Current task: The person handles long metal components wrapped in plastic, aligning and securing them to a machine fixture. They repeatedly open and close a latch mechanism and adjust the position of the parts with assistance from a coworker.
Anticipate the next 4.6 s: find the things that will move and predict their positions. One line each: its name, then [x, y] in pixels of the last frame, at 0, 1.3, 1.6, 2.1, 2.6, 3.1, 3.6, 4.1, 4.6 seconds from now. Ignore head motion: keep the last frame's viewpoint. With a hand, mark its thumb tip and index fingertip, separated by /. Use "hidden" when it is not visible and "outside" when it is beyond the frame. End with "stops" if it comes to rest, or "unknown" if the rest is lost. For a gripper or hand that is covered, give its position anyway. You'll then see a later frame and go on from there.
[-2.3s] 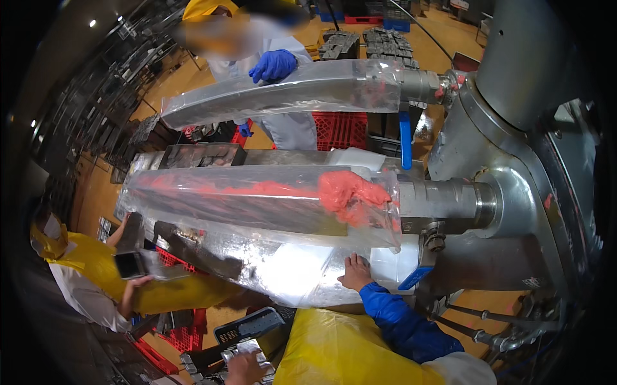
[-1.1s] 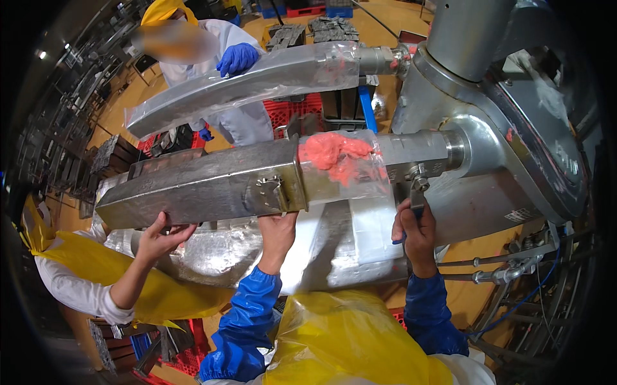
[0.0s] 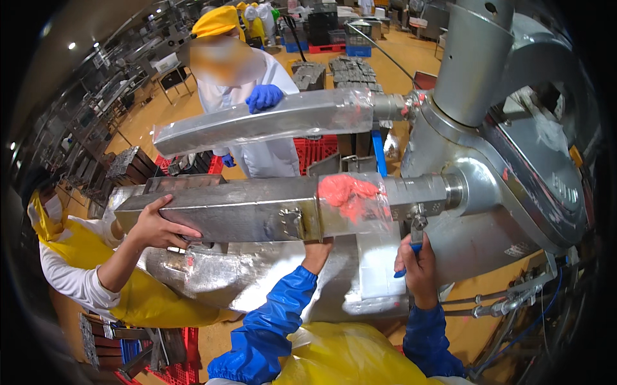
blue-handled valve lever: [413, 250] [394, 254] [385, 255] [377, 249] [434, 244] [411, 253] [398, 254] [405, 262] [405, 262]
long rectangular steel mold: [222, 211] [233, 211] [210, 213] [157, 213] [134, 257] stops
left hand: [327, 221]/[320, 210] [339, 220]/[330, 206] [316, 219]/[304, 205] [270, 233]/[254, 223] [306, 272]/[289, 255] [306, 273]/[290, 254] [325, 282]/[311, 263] [314, 312]/[301, 297] [262, 344]/[249, 337]
right hand: [405, 247]/[405, 246] [393, 243]/[393, 242] [394, 240]/[391, 239] [406, 231]/[393, 231] [422, 234]/[426, 229] [413, 234]/[416, 230] [404, 234]/[410, 228] [344, 272]/[342, 275] [290, 307]/[290, 299]

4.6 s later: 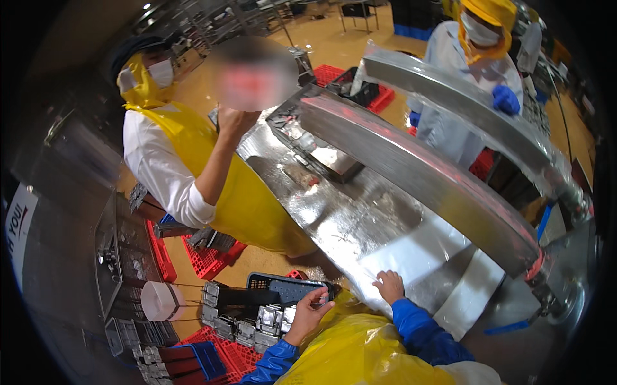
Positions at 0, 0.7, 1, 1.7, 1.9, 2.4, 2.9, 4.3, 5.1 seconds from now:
clear plastic bag: [405, 260] [420, 271] [441, 279] [431, 276] [419, 264] [339, 210] [309, 133] [456, 167] [486, 189]
left hand: [334, 304]/[327, 289] [416, 272]/[413, 272] [435, 282]/[433, 282] [413, 274]/[411, 271] [382, 258]/[381, 259] [317, 203]/[324, 209] [295, 120]/[301, 125] [466, 232]/[471, 171] [493, 244]/[490, 185]
right hand: [372, 284]/[378, 277] [421, 284]/[423, 282] [432, 292]/[433, 291] [421, 273]/[420, 271] [391, 269]/[389, 269] [369, 198]/[366, 201] [341, 110]/[335, 112] [429, 292]/[439, 285] [415, 291]/[424, 286]

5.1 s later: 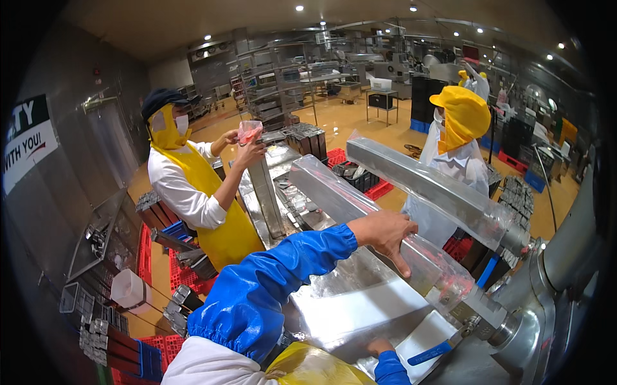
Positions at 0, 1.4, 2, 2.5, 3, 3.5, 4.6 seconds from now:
clear plastic bag: [376, 219] [378, 230] [381, 232] [376, 231] [375, 230] [384, 238] [392, 239]
left hand: [403, 275]/[408, 234] [403, 283]/[408, 239] [408, 286]/[420, 241] stops
right hand: [360, 345]/[371, 344] [354, 344]/[367, 345] [354, 344]/[369, 349] [350, 350]/[374, 347] [350, 349]/[368, 350] [347, 351]/[362, 353] [345, 349]/[361, 349]

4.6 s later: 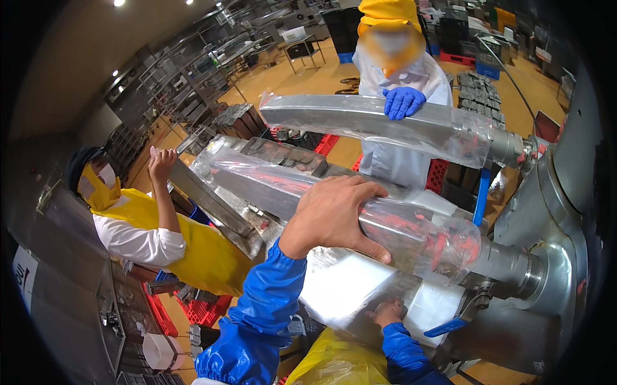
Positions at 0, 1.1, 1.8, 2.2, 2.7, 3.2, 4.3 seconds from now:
clear plastic bag: [342, 207] [345, 190] [350, 199] [345, 197] [350, 207] [344, 206] [353, 202]
left hand: [384, 258]/[377, 195] [390, 254]/[375, 203] [393, 258]/[385, 198] [388, 256]/[376, 197] [388, 261]/[380, 197] [387, 259]/[376, 196] [325, 344]/[322, 337]
right hand: [367, 315]/[384, 307] [378, 311]/[396, 300] [378, 314]/[397, 306] [374, 311]/[394, 304] [372, 313]/[389, 306] [371, 313]/[386, 306] [376, 306]/[382, 304]

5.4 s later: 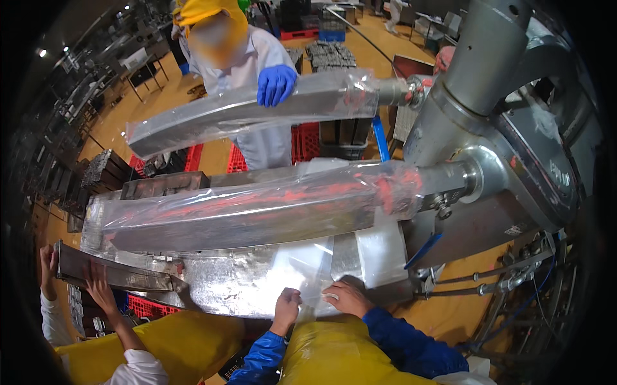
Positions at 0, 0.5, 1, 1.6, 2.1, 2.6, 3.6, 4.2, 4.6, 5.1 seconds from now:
clear plastic bag: [308, 279] [335, 271] [338, 267] [322, 273] [316, 277] [321, 279] [332, 276] [332, 283] [331, 283] [337, 278]
left hand: [298, 293]/[298, 294] [342, 281]/[336, 290] [340, 283]/[338, 286] [309, 279]/[306, 286] [315, 285]/[306, 282] [307, 297]/[306, 288] [320, 285]/[320, 293] [311, 281]/[310, 293] [316, 292]/[307, 280] [322, 287]/[311, 273]
right hand: [327, 297]/[328, 294] [407, 323]/[407, 327] [410, 305]/[408, 307] [324, 290]/[329, 273] [341, 283]/[344, 281] [350, 276]/[351, 269] [356, 271]/[355, 275] [370, 262]/[364, 268] [440, 235]/[421, 233] [428, 233]/[415, 234]

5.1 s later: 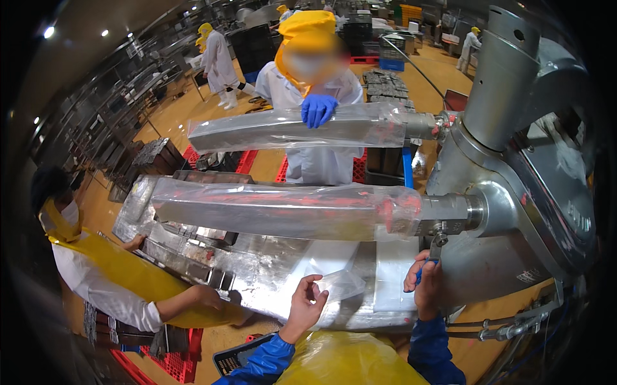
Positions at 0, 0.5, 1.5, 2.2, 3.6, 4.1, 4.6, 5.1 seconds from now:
blue-handled valve lever: [422, 270] [423, 271] [426, 269] [425, 270] [426, 266] [396, 266] [377, 267] [396, 272]
clear plastic bag: [339, 285] [335, 287] [336, 286] [328, 268] [383, 267] [357, 258] [317, 255] [320, 267]
long rectangular steel mold: [183, 269] [183, 269] [183, 269] [219, 211] [287, 211] [252, 209] [182, 206] [182, 206]
left hand: [327, 293]/[321, 278] [324, 295]/[317, 280] [328, 296]/[319, 280] [329, 265]/[311, 240] [382, 284]/[370, 258] [351, 274]/[336, 255] [310, 273]/[293, 251] [315, 280]/[302, 260]
right hand: [431, 259]/[420, 259] [429, 256]/[426, 251] [431, 256]/[426, 254] [427, 256]/[425, 258] [423, 260]/[424, 259] [423, 255]/[412, 252] [430, 246]/[419, 247] [434, 247]/[428, 244]

